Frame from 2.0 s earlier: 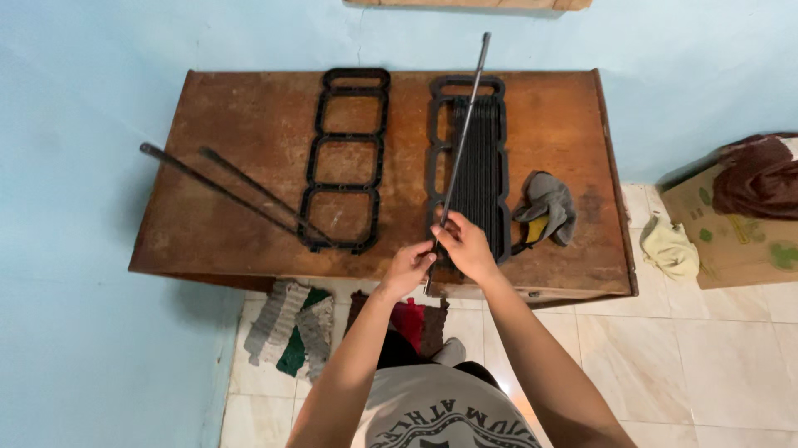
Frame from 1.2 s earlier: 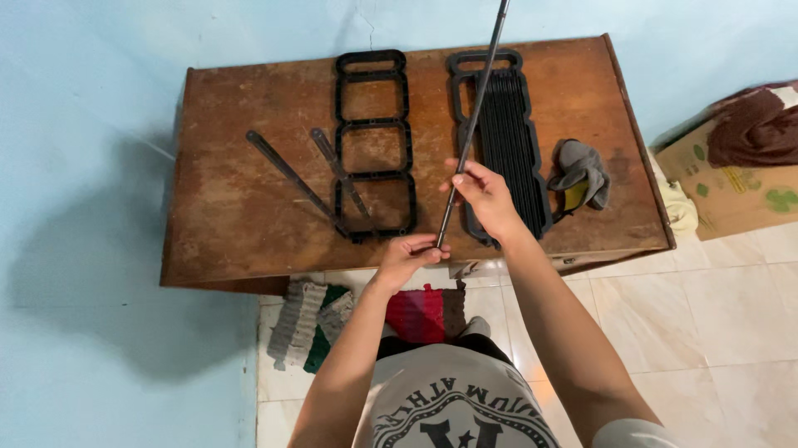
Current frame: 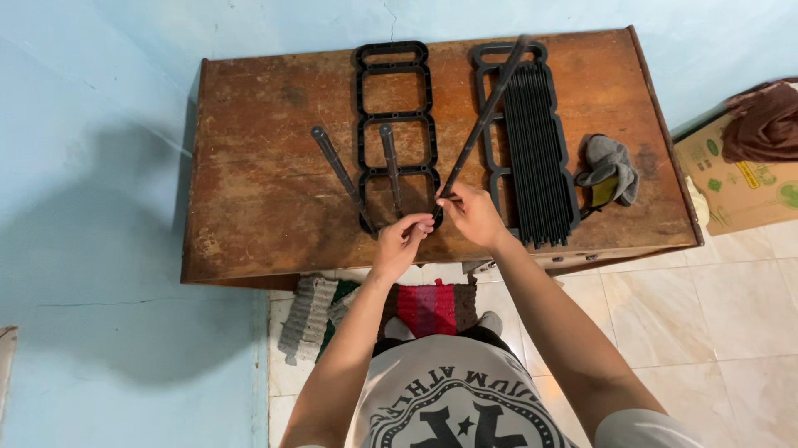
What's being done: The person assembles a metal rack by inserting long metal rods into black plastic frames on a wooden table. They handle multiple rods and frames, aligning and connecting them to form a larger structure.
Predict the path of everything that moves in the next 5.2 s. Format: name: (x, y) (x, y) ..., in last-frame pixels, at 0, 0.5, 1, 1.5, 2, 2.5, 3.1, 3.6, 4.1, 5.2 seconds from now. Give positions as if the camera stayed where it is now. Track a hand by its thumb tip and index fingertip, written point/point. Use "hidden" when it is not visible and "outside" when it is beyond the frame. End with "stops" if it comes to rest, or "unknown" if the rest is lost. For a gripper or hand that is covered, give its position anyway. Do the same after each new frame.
black metal rod: (480, 124) (475, 142) (449, 174) (443, 176) (444, 185) (438, 180) (439, 188) (445, 197) (447, 181) (447, 173)
left hand: (423, 223)/(430, 216) (435, 216)/(435, 186) (451, 180)/(462, 157) (443, 179)/(452, 178) (446, 184)/(453, 184) (441, 185)/(450, 187) (458, 166)/(453, 190) (469, 177)/(462, 194) (396, 206)/(379, 174) (395, 169)/(411, 179)
right hand: (440, 201)/(440, 194) (442, 208)/(440, 194) (432, 239)/(433, 214) (439, 219)/(437, 212) (437, 226)/(438, 217) (431, 220)/(427, 209) (416, 221)/(415, 211) (419, 222)/(421, 217) (420, 179)/(429, 181) (466, 159)/(442, 187)

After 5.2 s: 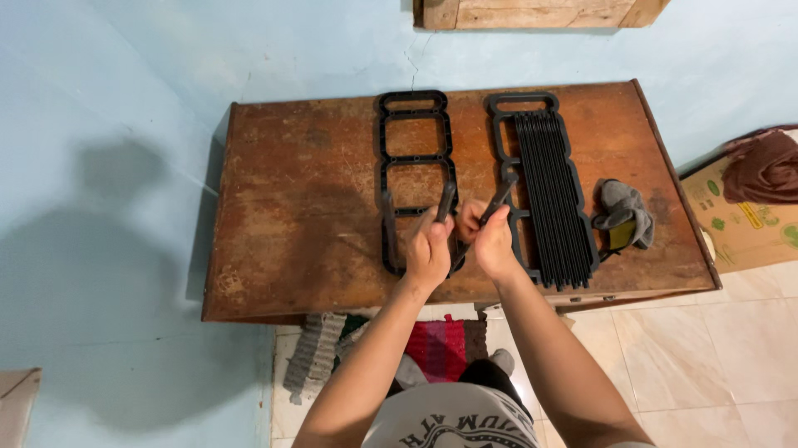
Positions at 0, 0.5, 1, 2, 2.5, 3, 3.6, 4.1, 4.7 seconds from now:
black metal rod: (484, 220) (485, 232) (450, 236) (475, 240) (467, 235) (477, 231) (484, 240) stops
left hand: (439, 219)/(449, 226) (379, 241)/(376, 220) (382, 179)/(409, 189) (388, 177)/(409, 188) (385, 187)/(396, 200) (386, 206)/(402, 188) (588, 269)/(598, 269) (538, 247)/(531, 228) (554, 249)/(533, 219)
right hand: (506, 208)/(476, 232) (475, 239)/(485, 220) (434, 191)/(430, 178) (520, 173)/(493, 168) (499, 174)/(479, 191) (526, 175)/(484, 183) (630, 203)/(598, 199) (587, 232)/(587, 220) (566, 230)/(582, 215)

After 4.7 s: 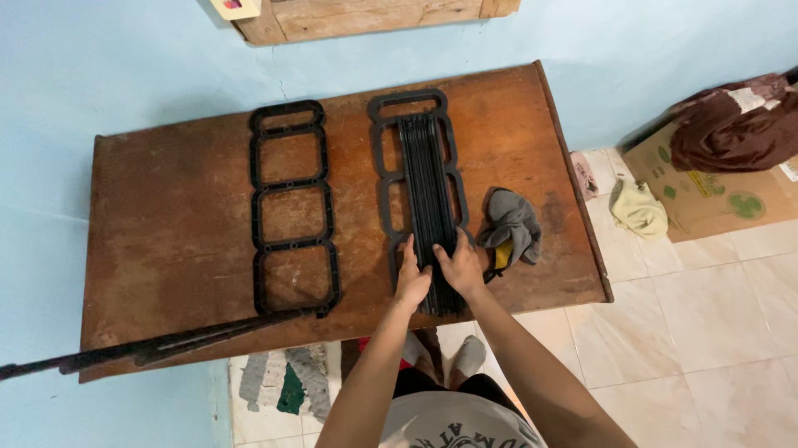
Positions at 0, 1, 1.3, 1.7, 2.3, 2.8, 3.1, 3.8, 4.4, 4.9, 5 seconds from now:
black metal rod: (231, 333) (231, 333) (231, 333) (231, 333) (231, 333) (231, 333) (231, 333) (231, 333) (297, 297) (362, 286) (367, 292)
black plastic rack frame: (292, 207) (292, 207) (292, 207) (292, 207) (292, 207) (292, 207) (292, 207) (284, 204) (261, 208) (247, 211) (241, 211)
bundle of black metal rods: (429, 212) (496, 206) (501, 203) (500, 195) (490, 195) stops
left hand: (430, 265)/(410, 233) (502, 261)/(483, 225) (513, 250)/(492, 220) (508, 255)/(496, 225) (407, 271)/(408, 260) (322, 312)/(323, 303) (283, 324)/(277, 313) (258, 309)/(260, 295) (242, 304)/(244, 293) (243, 295)/(240, 280) (239, 296)/(234, 282)
right hand: (437, 245)/(460, 225) (516, 247)/(524, 223) (524, 242)/(531, 218) (528, 241)/(531, 217) (432, 301)/(425, 279) (349, 309)/(344, 285) (334, 308)/(330, 281) (307, 311)/(328, 285) (301, 305)/(312, 288) (321, 297)/(337, 273) (324, 299)/(338, 273)

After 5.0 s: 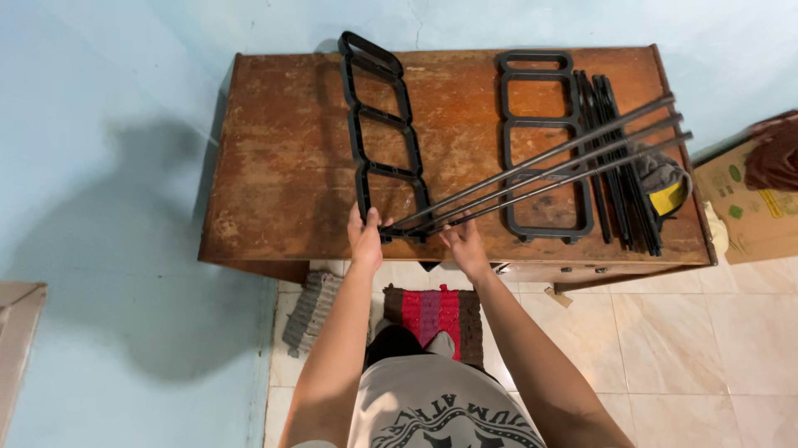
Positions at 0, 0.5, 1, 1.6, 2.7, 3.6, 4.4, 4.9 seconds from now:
black metal rod: (564, 182) (453, 224) (373, 208) (347, 208) (343, 223) (363, 221) stops
black plastic rack frame: (383, 137) (329, 127) (270, 112) (257, 95) (247, 105) (309, 107) stops
black plastic rack frame: (544, 143) (544, 143) (544, 143) (544, 143) (544, 143) (533, 140) (503, 126) (511, 118)
left hand: (373, 209)/(368, 197) (333, 203)/(317, 187) (277, 183)/(261, 168) (261, 174)/(243, 149) (379, 199)/(386, 191) (434, 245)/(440, 240) (424, 217)/(430, 220) (455, 211)/(461, 213)
right hand: (448, 228)/(459, 209) (416, 246)/(410, 236) (326, 216)/(317, 200) (304, 204)/(288, 189) (409, 201)/(409, 189) (492, 213)/(502, 204) (514, 194)/(508, 181) (533, 187)/(524, 175)

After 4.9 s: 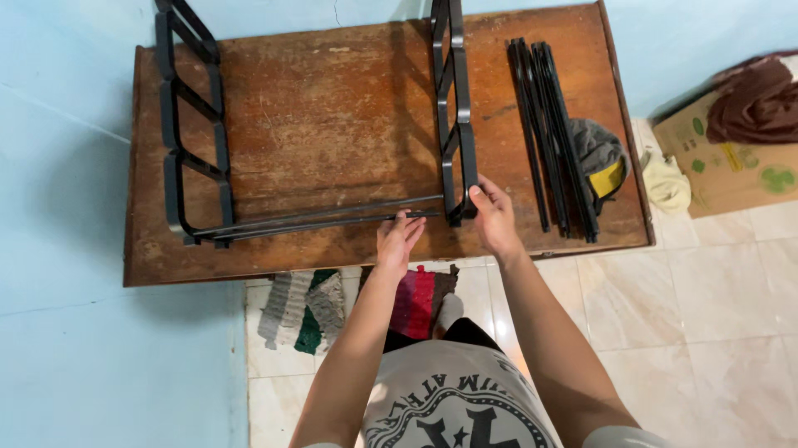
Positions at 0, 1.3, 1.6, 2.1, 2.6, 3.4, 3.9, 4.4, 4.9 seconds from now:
left hand: (402, 212)/(410, 212) (428, 214)/(433, 213) (428, 214)/(431, 213) (430, 219)/(430, 212) (426, 222)/(425, 214) (425, 220)/(427, 214) (423, 228)/(424, 217) (431, 224)/(433, 202) (420, 219)/(435, 198)
right hand: (474, 188)/(465, 174) (483, 184)/(473, 169) (481, 187)/(472, 173) (466, 210)/(463, 189) (463, 217)/(460, 198) (467, 220)/(458, 202) (465, 217)/(463, 202) stops

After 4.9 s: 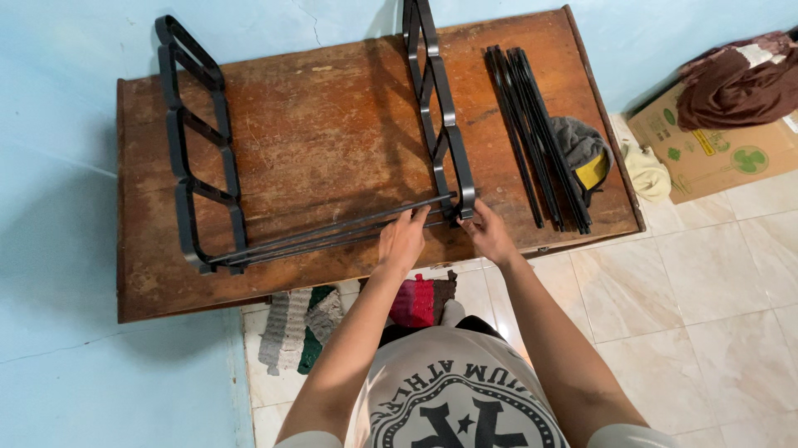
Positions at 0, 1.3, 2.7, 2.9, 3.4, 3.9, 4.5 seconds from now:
left hand: (413, 228)/(426, 206) (424, 225)/(427, 215) (412, 235)/(425, 214) (426, 233)/(433, 211) (427, 231)/(438, 217) (432, 226)/(437, 220) (436, 228)/(436, 223)
right hand: (461, 222)/(456, 204) (450, 221)/(455, 213) (446, 227)/(446, 216) stops

